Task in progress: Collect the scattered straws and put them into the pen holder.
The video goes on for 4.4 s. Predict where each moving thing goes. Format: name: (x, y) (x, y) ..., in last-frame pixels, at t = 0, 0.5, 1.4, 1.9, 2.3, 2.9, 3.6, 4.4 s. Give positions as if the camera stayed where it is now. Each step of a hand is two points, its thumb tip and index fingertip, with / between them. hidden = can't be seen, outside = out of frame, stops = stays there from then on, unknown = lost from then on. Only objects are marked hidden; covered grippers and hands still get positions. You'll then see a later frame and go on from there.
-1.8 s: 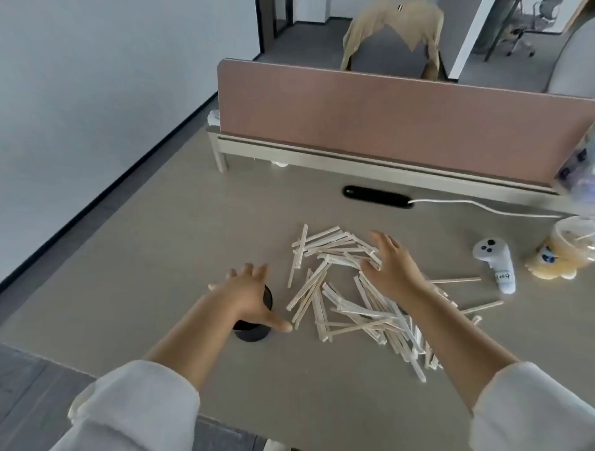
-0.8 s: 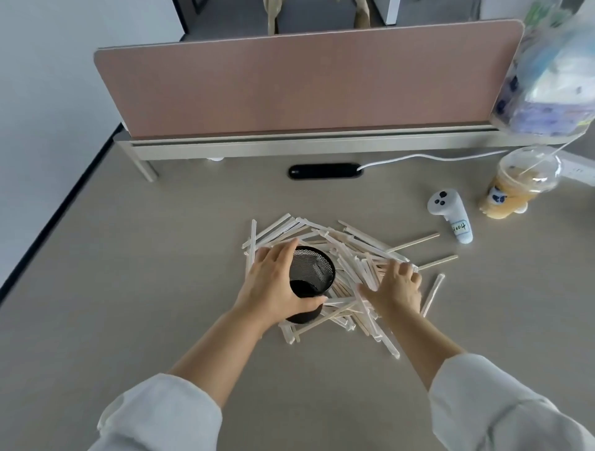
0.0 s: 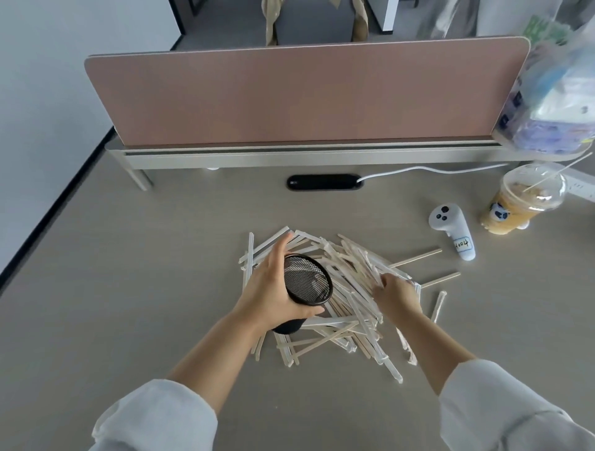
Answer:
black mesh pen holder: (303, 290) (305, 288) (306, 302) (305, 303) (288, 285) (304, 285) (328, 275) (293, 276)
bunch of paper-wrapped straws: (387, 283) (395, 285) (321, 287) (308, 279) (306, 270) (325, 275) (346, 262) (309, 264)
bunch of paper-wrapped straws: hidden hidden hidden hidden hidden hidden (411, 323) (352, 304)
left hand: (323, 312)/(294, 231) (322, 319)/(300, 238) (333, 321)/(302, 246) (326, 311)/(295, 252) (311, 309)/(279, 249) (323, 312)/(304, 251) (350, 292)/(313, 235) (317, 293)/(283, 241)
right hand: (382, 290)/(382, 295) (374, 278)/(376, 290) (326, 290)/(318, 283) (303, 274)/(292, 271) (345, 193)/(336, 192) (348, 213)/(344, 210) (411, 319)/(415, 315) (338, 313)/(354, 300)

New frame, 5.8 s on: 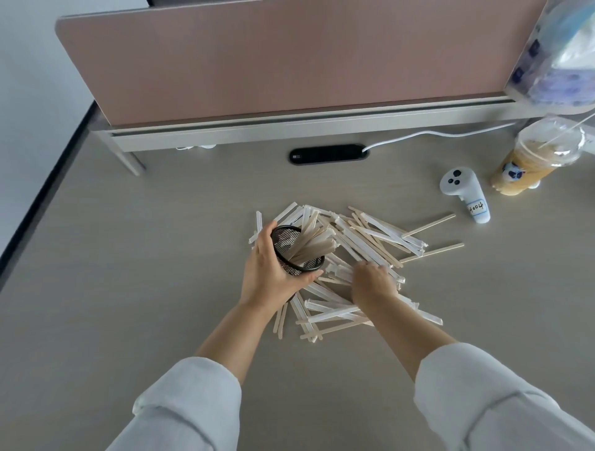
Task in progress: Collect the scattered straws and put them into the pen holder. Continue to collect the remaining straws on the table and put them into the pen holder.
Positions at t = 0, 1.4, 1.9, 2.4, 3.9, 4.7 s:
black mesh pen holder: (294, 256) (323, 256) (311, 249) (277, 251) (225, 276) (232, 271)
bunch of paper-wrapped straws: (364, 282) (342, 216) hidden hidden hidden hidden
bunch of paper-wrapped straws: hidden (338, 312) (338, 312) (338, 312) (284, 297) (302, 290)
left hand: (322, 273)/(278, 220) (351, 266)/(311, 219) (335, 274)/(302, 219) (310, 269)/(257, 217) (254, 289)/(204, 244) (259, 287)/(216, 239)
right hand: (368, 282)/(363, 265) (357, 179)/(329, 183) (329, 188)/(340, 167) (349, 266)/(337, 252) (284, 283)/(308, 278) (315, 299)/(313, 291)

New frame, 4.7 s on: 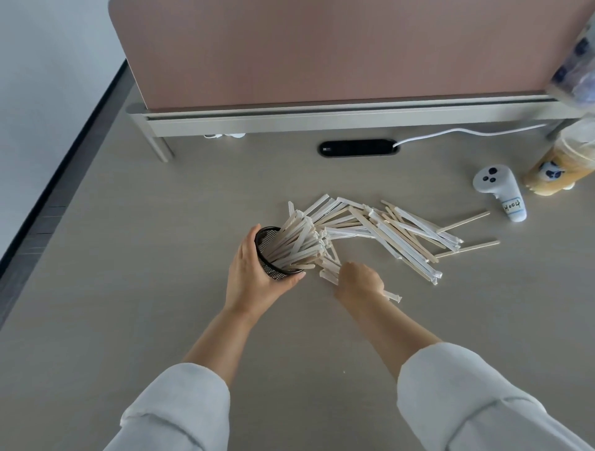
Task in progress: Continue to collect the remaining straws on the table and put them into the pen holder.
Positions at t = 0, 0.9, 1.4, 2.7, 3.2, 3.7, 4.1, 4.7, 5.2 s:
black mesh pen holder: (276, 257) (285, 248) (296, 249) (328, 255) (329, 250) (332, 247) (365, 224) (413, 207) (406, 202)
bunch of paper-wrapped straws: (346, 278) (361, 273) (356, 279) (428, 198) hidden hidden hidden hidden hidden
left hand: (304, 274)/(260, 224) (315, 264)/(269, 218) (324, 266)/(279, 218) (355, 278)/(315, 225) (359, 271)/(319, 220) (358, 266)/(321, 218) (392, 240)/(353, 196) (438, 223)/(398, 180) (433, 217)/(390, 177)
right hand: (351, 290)/(347, 282) (360, 280)/(358, 272) (359, 298)/(362, 286) (387, 167)/(377, 198) (356, 186)/(355, 164) (380, 206)/(375, 190) (465, 250)/(457, 236) (477, 261)/(464, 249) (467, 243)/(460, 240)

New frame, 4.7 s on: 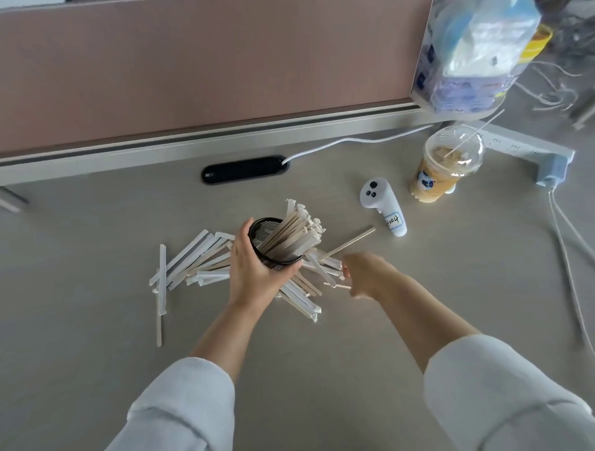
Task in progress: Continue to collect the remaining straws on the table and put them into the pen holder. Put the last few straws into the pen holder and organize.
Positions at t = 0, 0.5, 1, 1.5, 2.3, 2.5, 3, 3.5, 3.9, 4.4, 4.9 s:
black mesh pen holder: (272, 246) (264, 242) (247, 234) (234, 199) (227, 212) (222, 230) (204, 256) (186, 273) (175, 277) stops
bunch of paper-wrapped straws: (309, 279) (309, 279) (309, 279) (309, 279) (309, 279) (290, 274) (275, 264) (280, 255) (285, 247) (289, 272) (302, 280)
left hand: (300, 262)/(254, 218) (293, 256)/(245, 215) (278, 244)/(226, 206) (264, 207)/(213, 174) (258, 218)/(204, 187) (251, 236)/(197, 207) (235, 263)/(176, 231) (219, 283)/(164, 246) (207, 290)/(150, 249) (207, 290)/(152, 246) (210, 290)/(157, 245)
right hand: (356, 289)/(348, 275) (346, 270)/(339, 268) (339, 235)/(333, 229) (303, 199)/(318, 205) (313, 230)/(310, 222) (261, 259)/(293, 238) (284, 275)/(281, 266) (288, 273)/(287, 264) (277, 262)/(280, 256) (261, 281)/(261, 273) (272, 284)/(273, 283)

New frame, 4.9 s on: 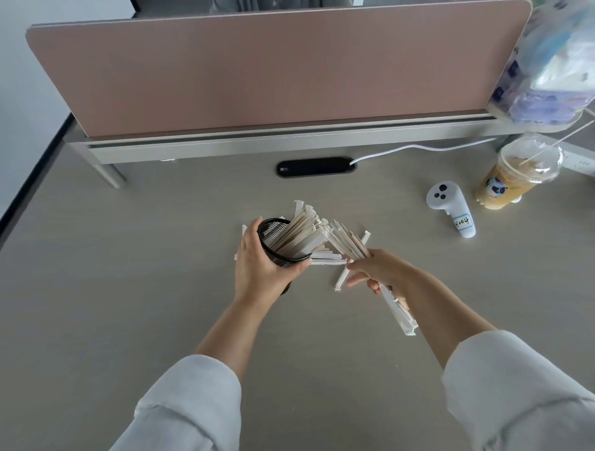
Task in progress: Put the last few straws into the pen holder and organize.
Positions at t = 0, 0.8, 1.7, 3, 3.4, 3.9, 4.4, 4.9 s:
black mesh pen holder: (283, 246) (323, 246) (321, 250) (251, 233) (260, 209) (245, 206) (213, 220) (205, 235)
bunch of paper-wrapped straws: (372, 270) (342, 208) hidden hidden hidden hidden hidden hidden
bunch of paper-wrapped straws: (254, 250) (254, 250) (254, 250) (254, 250) (254, 250) (254, 250) (281, 244) (282, 250)
left hand: (310, 261)/(266, 218) (353, 264)/(317, 215) (345, 273)/(312, 218) (278, 234)/(223, 201) (287, 213)/(237, 178) (272, 207)/(222, 178) (241, 219)/(186, 193) (233, 231)/(175, 206)
right hand: (351, 267)/(348, 268) (317, 184)/(329, 192) (326, 194)/(325, 172) (351, 260)/(359, 248) (354, 238)/(351, 237) (317, 223)/(317, 221) (283, 258)/(278, 225) (298, 252)/(290, 238)

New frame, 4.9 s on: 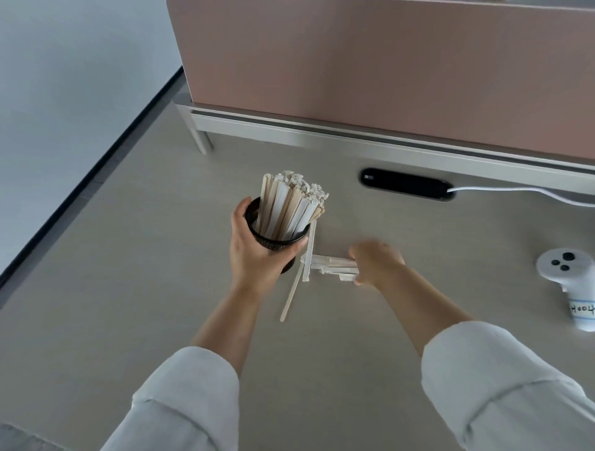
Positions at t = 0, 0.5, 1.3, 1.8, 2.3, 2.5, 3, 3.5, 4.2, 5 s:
black mesh pen holder: (276, 237) (279, 246) (221, 231) (200, 241) (189, 259) (189, 261) (208, 266) (248, 265) (304, 269) (307, 278)
bunch of paper-wrapped straws: (344, 267) (363, 271) (315, 234) (300, 251) (294, 273) (297, 278) (348, 234) (356, 272) (338, 242) hidden
left hand: (305, 241)/(255, 198) (308, 250)/(260, 206) (247, 235)/(202, 197) (229, 241)/(176, 208) (218, 259)/(163, 225) (219, 259)/(162, 226) (238, 266)/(185, 229) (278, 270)/(229, 225) (329, 294)/(297, 237) (340, 295)/(297, 237)
right hand: (361, 276)/(356, 257) (373, 288)/(372, 274) (312, 243)/(320, 244) (298, 256)/(292, 247) (278, 279)/(283, 272) (288, 276)/(286, 269) (316, 236)/(329, 255) (334, 255)/(339, 269) (320, 222)/(320, 243) (396, 197)/(391, 170)

